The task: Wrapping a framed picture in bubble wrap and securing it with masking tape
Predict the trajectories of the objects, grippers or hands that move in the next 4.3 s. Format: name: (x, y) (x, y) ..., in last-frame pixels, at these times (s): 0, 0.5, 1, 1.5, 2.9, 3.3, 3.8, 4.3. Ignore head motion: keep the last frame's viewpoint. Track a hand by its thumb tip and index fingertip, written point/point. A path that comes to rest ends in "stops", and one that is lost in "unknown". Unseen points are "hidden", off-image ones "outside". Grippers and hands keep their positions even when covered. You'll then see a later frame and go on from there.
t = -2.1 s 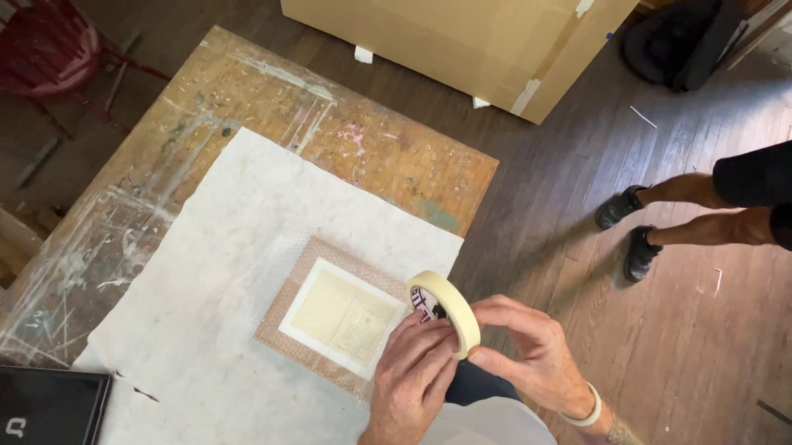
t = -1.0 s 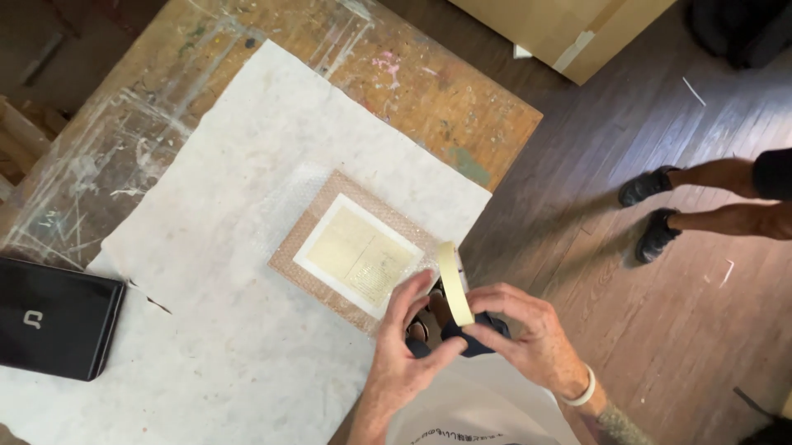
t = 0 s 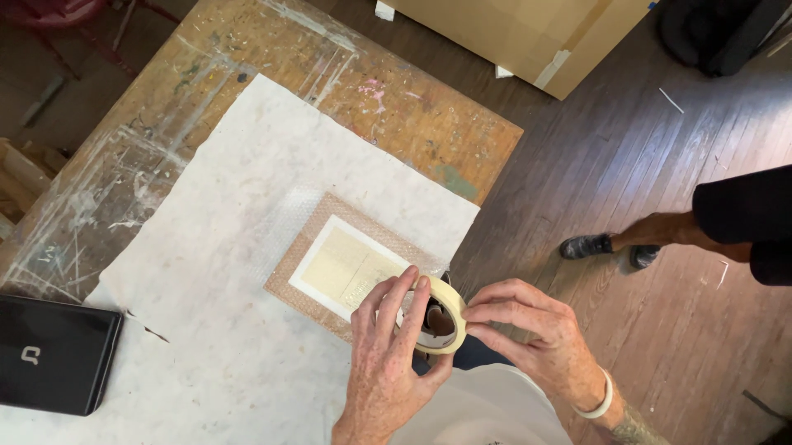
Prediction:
roll of masking tape: (436, 315) (436, 327) (442, 335) (312, 391) stops
left hand: (441, 338)/(427, 281) (448, 360)/(430, 286) (458, 368)/(438, 290) (333, 394)/(288, 379) (413, 335)/(397, 319) (404, 327)/(388, 318) (411, 318)/(400, 310) (408, 313)/(403, 304)
right hand: (472, 332)/(464, 318) (470, 336)/(463, 327) (479, 340)/(476, 337) (466, 312)/(463, 302) (422, 301)/(422, 294) (420, 299)/(421, 293) (421, 296)/(410, 254) (431, 268)/(423, 255)

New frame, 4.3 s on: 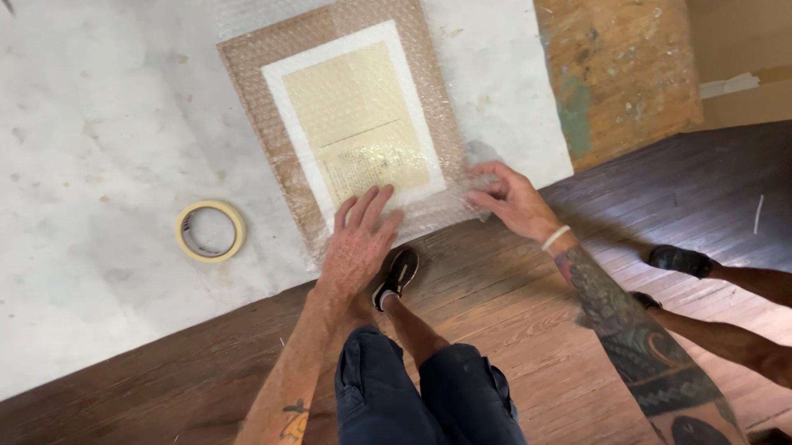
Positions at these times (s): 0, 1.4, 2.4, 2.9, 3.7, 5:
left hand: (394, 230)/(398, 214) (378, 247)/(385, 230) (335, 277)/(317, 241) (347, 279)/(356, 270) (340, 270)/(338, 258) (335, 292)/(339, 286)
right hand: (469, 197)/(469, 173) (460, 217)/(448, 209) (461, 242)/(439, 209) (462, 239)/(453, 230) (461, 224)/(455, 204) (480, 242)/(476, 234)

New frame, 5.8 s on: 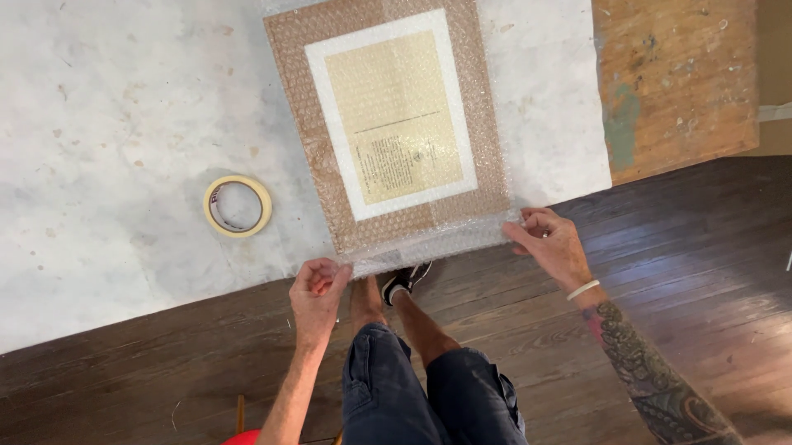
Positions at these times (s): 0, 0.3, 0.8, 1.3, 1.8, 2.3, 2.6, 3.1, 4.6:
left hand: (348, 269)/(337, 266) (350, 268)/(333, 261) (346, 264)/(332, 264) (348, 269)/(357, 260) (345, 269)/(344, 261) (345, 245)/(338, 239) (341, 245)/(342, 233) (351, 243)/(368, 241) (437, 231)/(433, 222)
right hand: (503, 227)/(518, 238) (503, 227)/(523, 223) (506, 224)/(525, 216) (503, 249)/(499, 222) (506, 230)/(498, 222) (494, 210)/(487, 202) (484, 217)/(477, 219) (466, 225)/(466, 205) (464, 216)/(456, 209)

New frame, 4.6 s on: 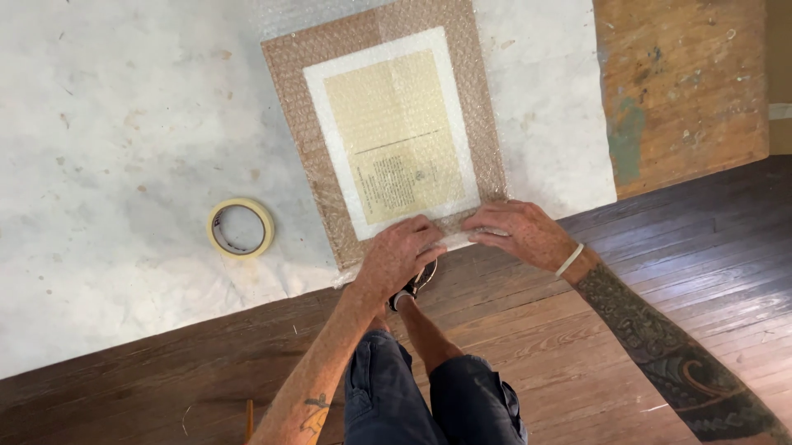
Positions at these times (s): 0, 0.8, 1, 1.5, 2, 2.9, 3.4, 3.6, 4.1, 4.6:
left hand: (444, 251)/(440, 241) (359, 280)/(353, 275) (356, 274)/(354, 271) (353, 258)/(337, 256) (424, 257)/(432, 245) (480, 234)/(476, 222) (477, 230)/(475, 217) (481, 230)/(492, 230) (461, 267)/(481, 243) (426, 277)/(428, 244)
right hand: (472, 238)/(463, 230) (473, 239)/(468, 231) (472, 238)/(468, 231) (470, 235)/(469, 227) (470, 232)/(481, 211) (493, 239)/(503, 217) (497, 220)/(508, 210) (500, 215)/(516, 207) stops

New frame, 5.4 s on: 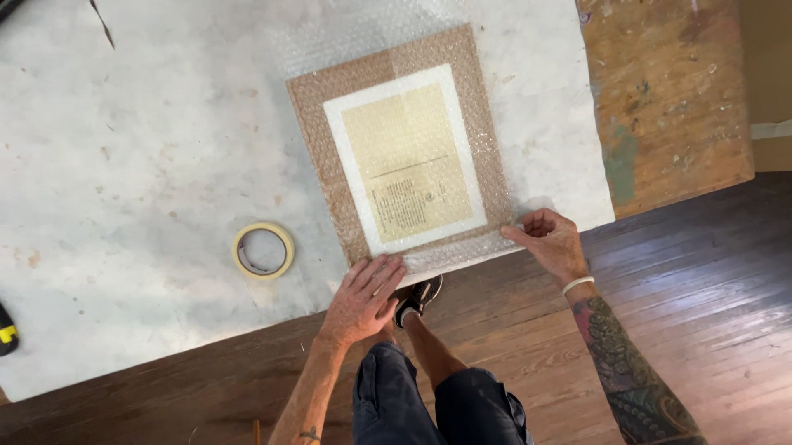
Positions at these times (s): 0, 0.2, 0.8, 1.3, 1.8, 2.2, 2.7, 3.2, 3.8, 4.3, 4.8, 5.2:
framed picture in bubble wrap: (405, 161) (405, 161) (406, 162) (407, 161) (409, 163) (411, 193) (412, 183) (417, 192) (411, 212) stops
left hand: (401, 296)/(409, 270) (403, 291)/(410, 268) (415, 282)/(410, 261) (403, 281)/(407, 263) (378, 273)/(347, 260) (372, 303)/(344, 292) (375, 297)/(339, 267) (370, 320)/(348, 275) (370, 320)/(342, 286) (367, 313)/(341, 289) (368, 312)/(344, 289) (354, 300)/(335, 288)
right hand: (504, 231)/(520, 226) (503, 231)/(524, 228) (508, 232)/(524, 234) (506, 226)/(525, 230) (505, 228)/(518, 224) (511, 263)/(523, 254) (513, 253)/(524, 227) (535, 270)/(533, 240) (509, 282)/(515, 255) (506, 276)/(514, 275) stops

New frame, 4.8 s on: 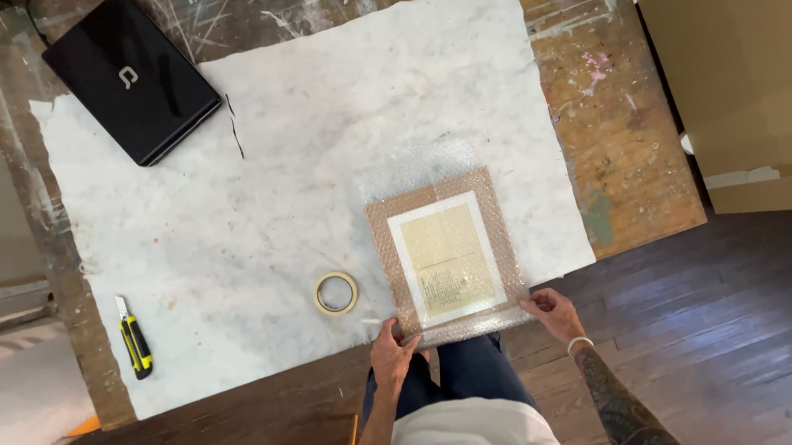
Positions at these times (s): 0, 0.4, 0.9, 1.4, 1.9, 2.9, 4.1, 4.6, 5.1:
roll of masking tape: (335, 293) (335, 293) (335, 291) (416, 287) (432, 297) (442, 327) (437, 327) (397, 320) (404, 323)
left hand: (418, 337)/(397, 321) (407, 328)/(391, 320) (351, 311)/(350, 302) (429, 318)/(429, 310) (443, 331)/(451, 321) (443, 372)/(456, 362) (436, 357)/(447, 307) (430, 335)/(430, 323) (433, 329)/(433, 331)
right hand: (522, 304)/(530, 305) (521, 301)/(532, 305) (525, 292)/(529, 295) (437, 319)/(443, 289) (471, 322)/(469, 298) (480, 324)/(485, 325) (480, 311)/(476, 314) (490, 300)/(491, 306) (440, 358)/(433, 286)

